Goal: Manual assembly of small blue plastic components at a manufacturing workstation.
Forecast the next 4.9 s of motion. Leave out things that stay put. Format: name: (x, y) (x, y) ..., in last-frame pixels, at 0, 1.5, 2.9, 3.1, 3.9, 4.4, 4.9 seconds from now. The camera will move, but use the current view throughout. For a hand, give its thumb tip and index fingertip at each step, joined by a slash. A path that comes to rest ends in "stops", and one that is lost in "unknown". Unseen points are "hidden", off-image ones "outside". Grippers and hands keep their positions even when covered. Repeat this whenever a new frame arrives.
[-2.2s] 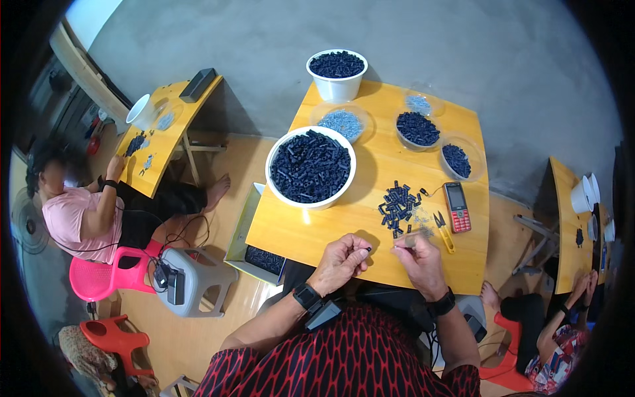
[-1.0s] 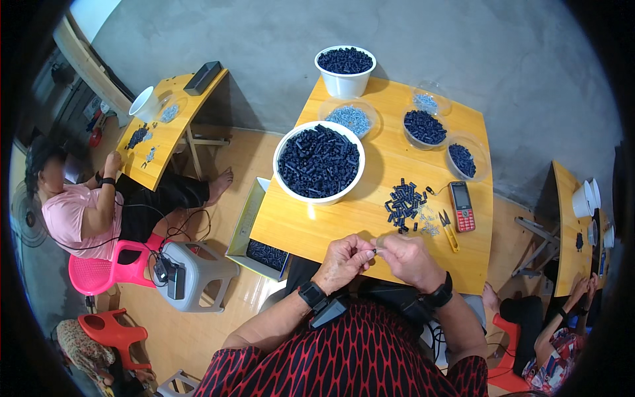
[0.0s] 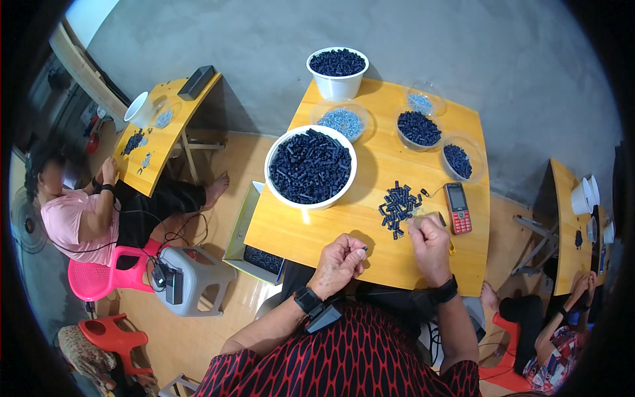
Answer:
right hand: (410, 227)/(411, 232) (444, 196)/(447, 201) (391, 223)/(393, 222) (392, 224)/(393, 223) (379, 246)/(376, 243) stops

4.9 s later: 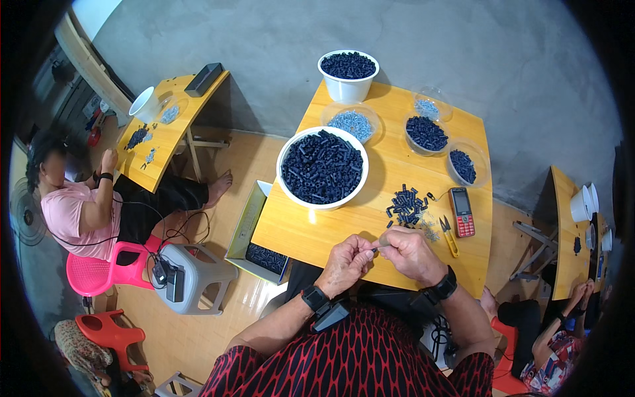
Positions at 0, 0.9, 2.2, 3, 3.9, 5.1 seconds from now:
left hand: (372, 251)/(371, 251) (370, 248)/(371, 248) (369, 249)/(370, 252) (372, 255)/(371, 258) (238, 242)/(240, 245) (385, 269)/(383, 266)
right hand: (386, 249)/(383, 245) (376, 256)/(380, 247) (372, 258)/(378, 249) (372, 264)/(381, 260) (397, 222)/(397, 225) (397, 268)/(398, 264)

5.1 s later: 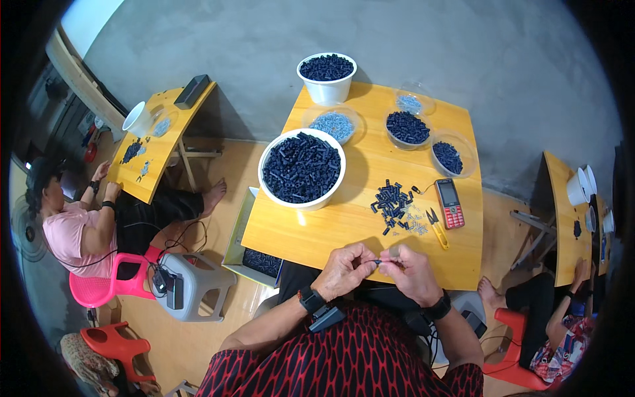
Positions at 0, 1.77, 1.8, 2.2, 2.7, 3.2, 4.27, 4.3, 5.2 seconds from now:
small dark blue plastic tube: (377, 261) (366, 247) (367, 247) (367, 250) (367, 249) (362, 246) (353, 246) (356, 245) (371, 244)
left hand: (374, 265)/(372, 263) (364, 247)/(362, 247) (364, 247)/(362, 247) (366, 252)/(365, 251) (366, 251)/(363, 252) (361, 248)/(360, 248) (351, 248)/(347, 245) (354, 248)/(351, 245) (369, 247)/(367, 245)
right hand: (385, 264)/(386, 259) (377, 247)/(376, 242) (377, 247)/(376, 242) (378, 246)/(376, 244) (375, 247)/(374, 246) (368, 249)/(371, 249) (395, 251)/(398, 247) (403, 253)/(405, 249) (380, 250)/(380, 244)

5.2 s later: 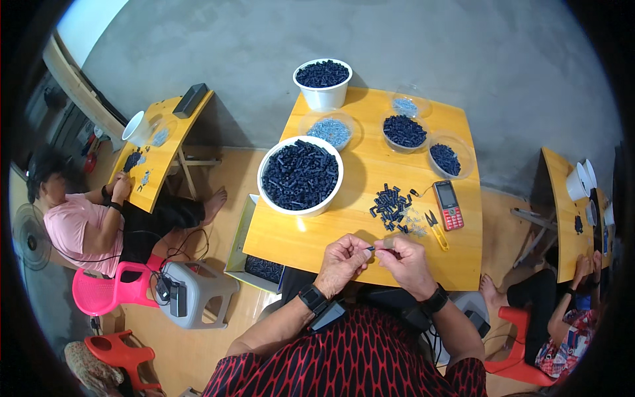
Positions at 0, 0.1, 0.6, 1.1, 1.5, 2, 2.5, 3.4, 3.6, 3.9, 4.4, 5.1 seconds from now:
thin metal pin: hidden hidden hidden hidden (381, 225) (380, 233) (373, 242) (373, 243) (373, 245) (374, 247) hidden hidden
right hand: (380, 253)/(379, 248) (377, 253)/(376, 251) (401, 226)/(403, 228) (389, 222)/(392, 222) (386, 225)/(386, 225) (385, 234)/(385, 232) (379, 242)/(377, 240) (376, 245)/(373, 243) (375, 245)/(371, 245) (376, 249)/(374, 248) (367, 258)/(373, 246) (369, 263)/(378, 263)

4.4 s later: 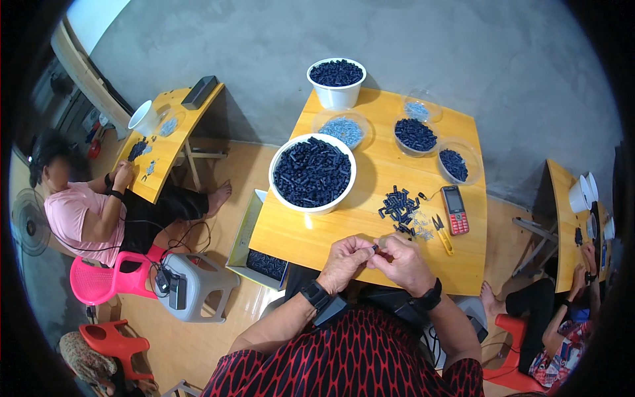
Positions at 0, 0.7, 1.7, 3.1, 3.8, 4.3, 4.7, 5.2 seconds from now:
small dark blue plastic tube: (376, 248) (373, 261) hidden hidden hidden hidden hidden hidden
small dark blue plastic tube: hidden (409, 241) (408, 243) (373, 255) stops
left hand: (372, 246)/(373, 246) (375, 255)/(374, 259) (244, 248)/(250, 250) (371, 255)/(373, 254) stops
right hand: (374, 258)/(380, 247) (376, 264)/(384, 264) (412, 247)/(417, 246) (419, 241)/(422, 241) (410, 252)/(413, 249) (389, 252)/(388, 250) (381, 250)/(381, 249) (381, 249)/(381, 245)

